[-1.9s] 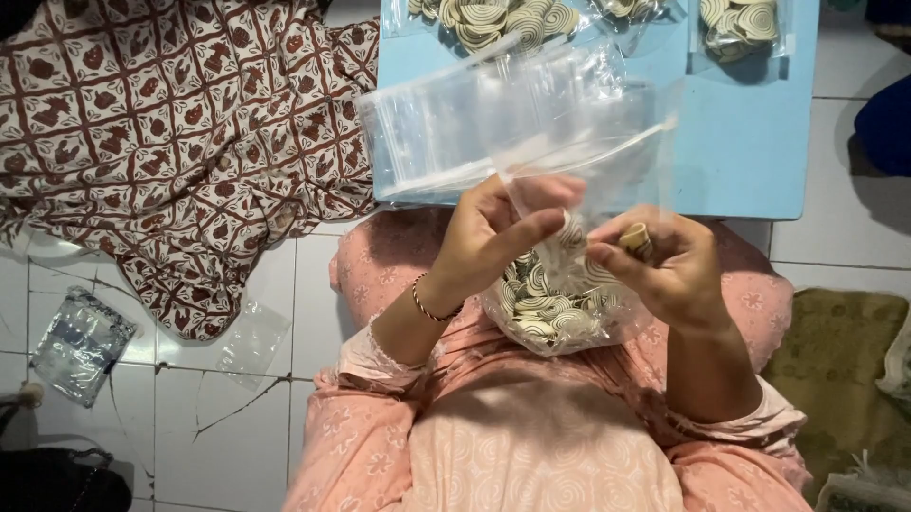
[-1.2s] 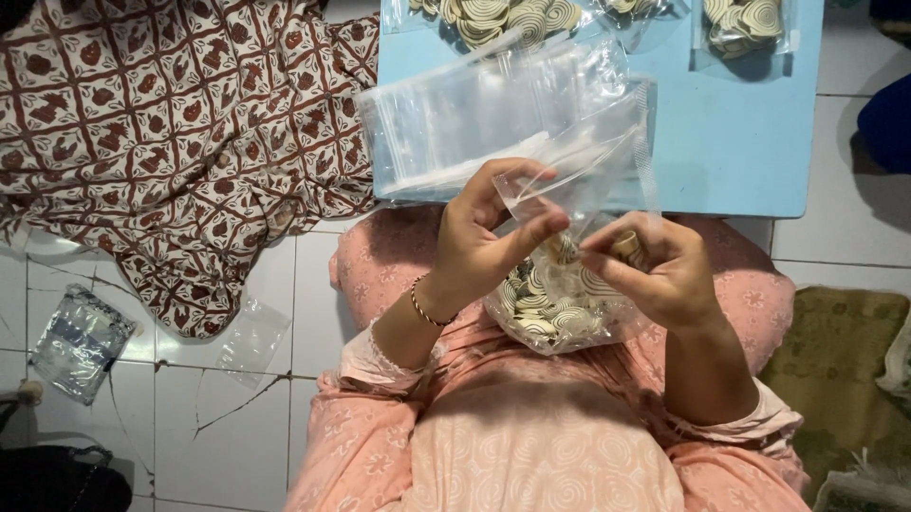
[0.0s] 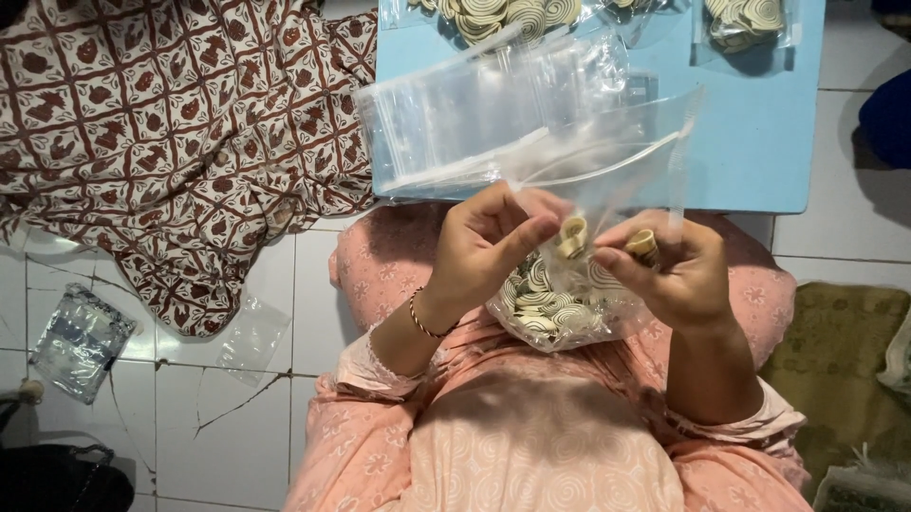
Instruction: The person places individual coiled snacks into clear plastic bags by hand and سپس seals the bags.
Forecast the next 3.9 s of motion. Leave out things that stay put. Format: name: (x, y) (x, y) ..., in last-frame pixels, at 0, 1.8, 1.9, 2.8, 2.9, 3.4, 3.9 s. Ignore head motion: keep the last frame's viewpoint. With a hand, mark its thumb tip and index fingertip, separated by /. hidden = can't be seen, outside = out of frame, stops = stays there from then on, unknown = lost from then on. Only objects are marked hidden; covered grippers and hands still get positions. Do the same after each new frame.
clear zip bag with coiled snacks: (601, 182) (572, 149) (571, 149) (578, 145) (582, 146) (590, 156) (584, 154)
left hand: (555, 221)/(549, 218) (567, 220)/(553, 175) (566, 211)/(551, 164) (566, 209)/(561, 166) (568, 213)/(564, 170) (574, 217)/(560, 152) (562, 205)/(556, 169)
right hand: (587, 250)/(595, 239) (785, 349)/(762, 311) (742, 377)/(730, 386) (642, 243)/(691, 172) (601, 230)/(649, 148) (577, 232)/(583, 210) (558, 243)/(634, 146)

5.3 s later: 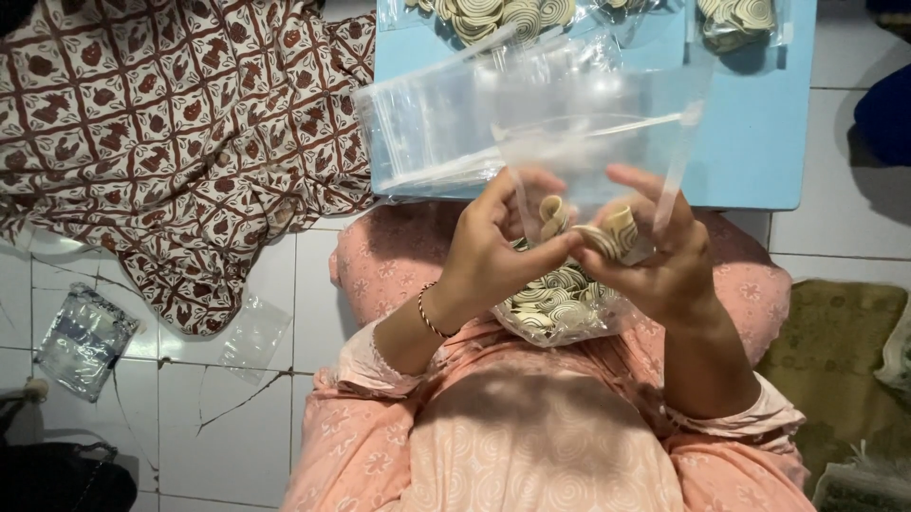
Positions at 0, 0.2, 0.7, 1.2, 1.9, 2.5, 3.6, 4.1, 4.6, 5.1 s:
clear zip bag with coiled snacks: (598, 168) (596, 172) (598, 179) (615, 164) (618, 213) (643, 189) (643, 165) (614, 172) (582, 175) (563, 184)
left hand: (580, 243)/(561, 195) (578, 239)/(563, 206) (585, 222)/(576, 204) (591, 251)/(574, 189) (598, 258)/(593, 202) (592, 259)/(582, 210) (574, 257)/(578, 214) (540, 225)/(551, 186) (513, 205)/(510, 168) (496, 177)/(497, 156)
right hand: (580, 256)/(614, 177) (574, 258)/(604, 181) (575, 256)/(603, 192) (584, 261)/(609, 203) (597, 261)/(600, 252) (601, 255)/(601, 238) (603, 262)/(662, 184) (675, 177)/(725, 144) (669, 196)/(678, 206) (637, 195)/(665, 176)

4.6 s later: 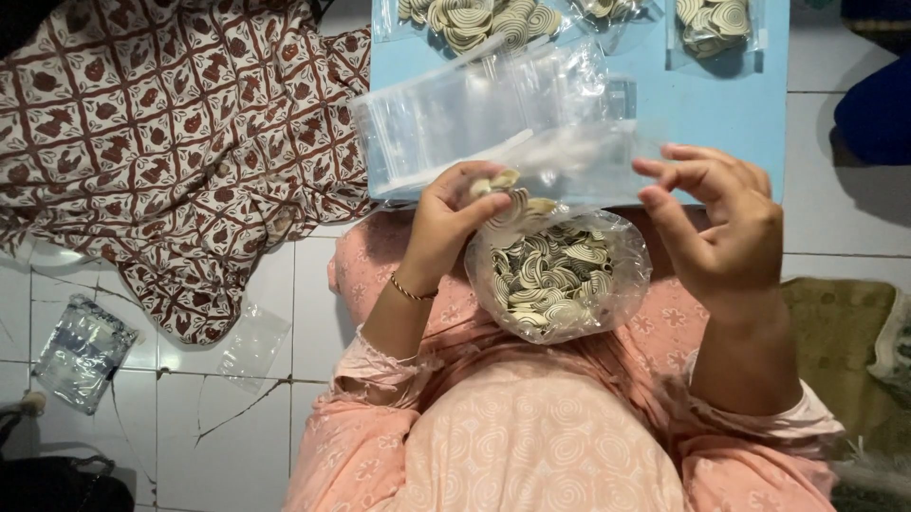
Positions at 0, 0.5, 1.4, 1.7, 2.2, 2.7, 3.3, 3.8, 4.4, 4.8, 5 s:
clear zip bag with coiled snacks: (569, 174) (552, 183) (547, 167) (545, 190) (540, 193) (538, 194) (503, 190) (505, 191) (507, 193) (515, 208) (524, 220)
striped coiled snack: hidden hidden hidden hidden hidden hidden hidden hidden hidden (586, 213) (564, 219)
left hand: (505, 203)/(500, 169) (487, 177)/(488, 158) (534, 230)/(471, 112) (549, 241)/(539, 140) (566, 258)/(553, 144) (572, 245)/(561, 148) (536, 221)/(503, 128) (542, 231)/(516, 139) (537, 229)/(513, 141) (550, 248)/(537, 159) (562, 263)/(562, 177)
right hand: (650, 189)/(660, 199) (623, 192)/(648, 173) (612, 182)/(598, 182) (603, 193)/(586, 200) (588, 201)/(572, 217) (580, 217)/(568, 216) (573, 229)/(562, 233) (537, 248)/(535, 240) (547, 266)/(548, 254) (609, 240)/(611, 215) (581, 247)/(580, 227)

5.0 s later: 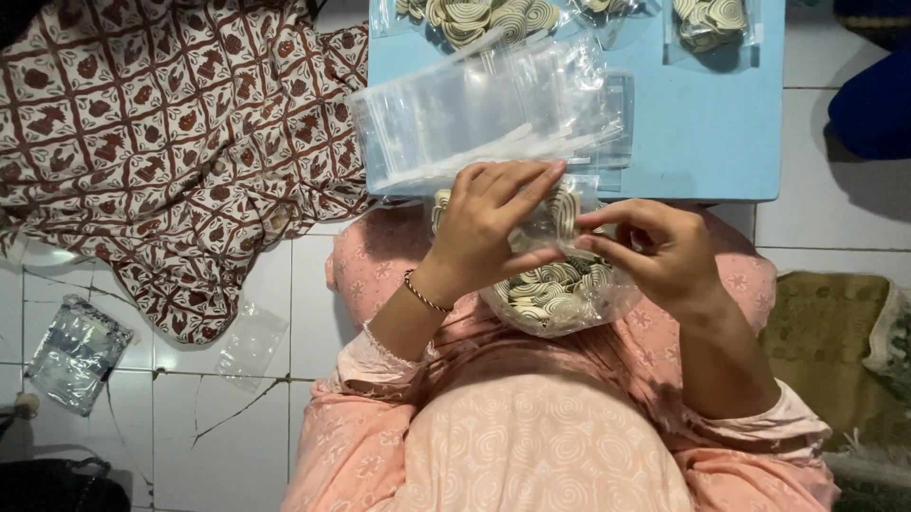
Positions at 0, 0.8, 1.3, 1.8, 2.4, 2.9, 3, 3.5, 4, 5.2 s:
clear zip bag with coiled snacks: (524, 213) (547, 198) (549, 212) (492, 164) (512, 176) (511, 178) (509, 179) (504, 179) (521, 207) (533, 223)
striped coiled snack: (564, 212) (523, 198) (522, 229) (473, 189) (492, 199) (488, 201) (484, 200) (475, 197) (494, 219) (507, 235)
striped coiled snack: hidden hidden hidden hidden hidden hidden hidden (567, 238) (620, 201) (607, 233)
left hand: (561, 256)/(562, 170) (519, 215)/(438, 113) (493, 230)/(499, 202) (437, 187)/(425, 161) (466, 188)/(454, 158) (459, 189)/(448, 163) (457, 189)/(447, 164) (449, 186)/(439, 163) (463, 206)/(462, 184) (474, 225)/(474, 195)
right hand: (580, 239)/(580, 220) (617, 228)/(596, 196) (632, 245)/(615, 213) (615, 221)/(600, 211) (529, 276)/(527, 262) (539, 267)/(543, 263) (545, 264)/(551, 257) (587, 255)/(584, 225) (637, 196)/(645, 184) (622, 243)/(634, 207)

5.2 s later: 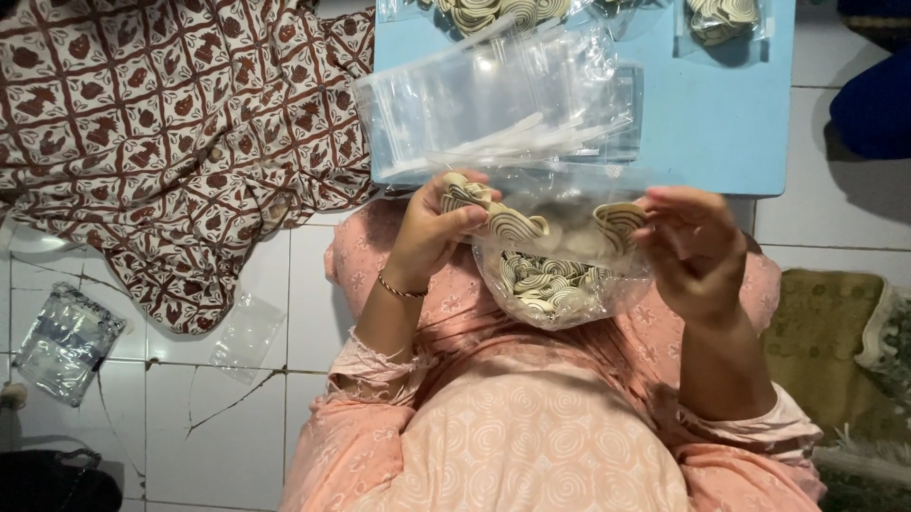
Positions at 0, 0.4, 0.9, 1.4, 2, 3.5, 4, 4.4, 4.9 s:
clear zip bag with coiled snacks: (544, 213) (542, 206) (544, 223) (545, 218) (551, 226) (549, 220) (554, 223) (552, 215) (506, 195)
striped coiled snack: (621, 223) (612, 220) (594, 246) (583, 228) (571, 229) (553, 211) (541, 198) (539, 195) (476, 168)
left hand: (484, 214)/(484, 184) (484, 208)/(482, 180) (491, 215)/(488, 187) (507, 223)/(498, 179) (506, 223)/(503, 192) (546, 217)/(534, 204) (553, 230)/(543, 212) (549, 222)/(542, 217) (495, 194)/(487, 197)
right hand: (636, 233)/(649, 197) (633, 239)/(644, 208) (625, 257)/(613, 231) (602, 233)/(606, 212) (606, 265)/(601, 227) (599, 249)/(573, 249) (604, 247)/(574, 211) (593, 249)/(564, 232) (597, 230)/(582, 206)

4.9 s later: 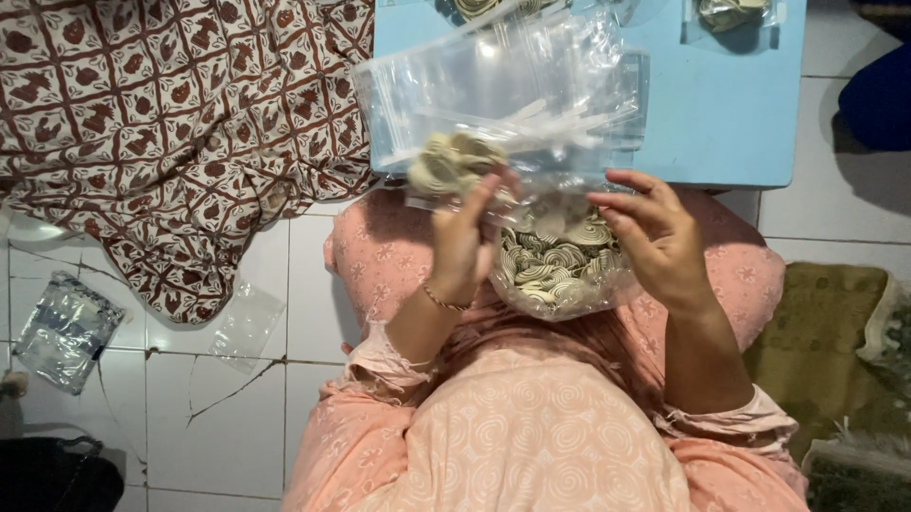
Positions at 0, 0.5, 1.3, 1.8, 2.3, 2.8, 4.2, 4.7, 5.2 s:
clear zip bag with coiled snacks: (510, 182) (510, 188) (515, 197) (520, 196) (546, 80) stops
striped coiled snack: (480, 154) (486, 161) (484, 165) (489, 162) (514, 40) (518, 46) stops
striped coiled snack: hidden hidden (603, 223) (612, 215) (611, 105) (606, 91) (559, 83) (558, 85) (550, 81)
left hand: (499, 181)/(490, 184) (498, 203)/(488, 190) (499, 196)/(494, 183) (505, 195)/(497, 180) (532, 75)/(526, 65) (536, 75)/(530, 68) (540, 74)/(540, 72) stops
right hand: (603, 219)/(588, 194) (549, 242)/(542, 228) (599, 233)/(605, 209) (607, 217)/(626, 197) (620, 93)/(639, 86) (615, 89)/(623, 84) (578, 89)/(571, 72) (575, 96)/(575, 77) (582, 91)/(572, 84)

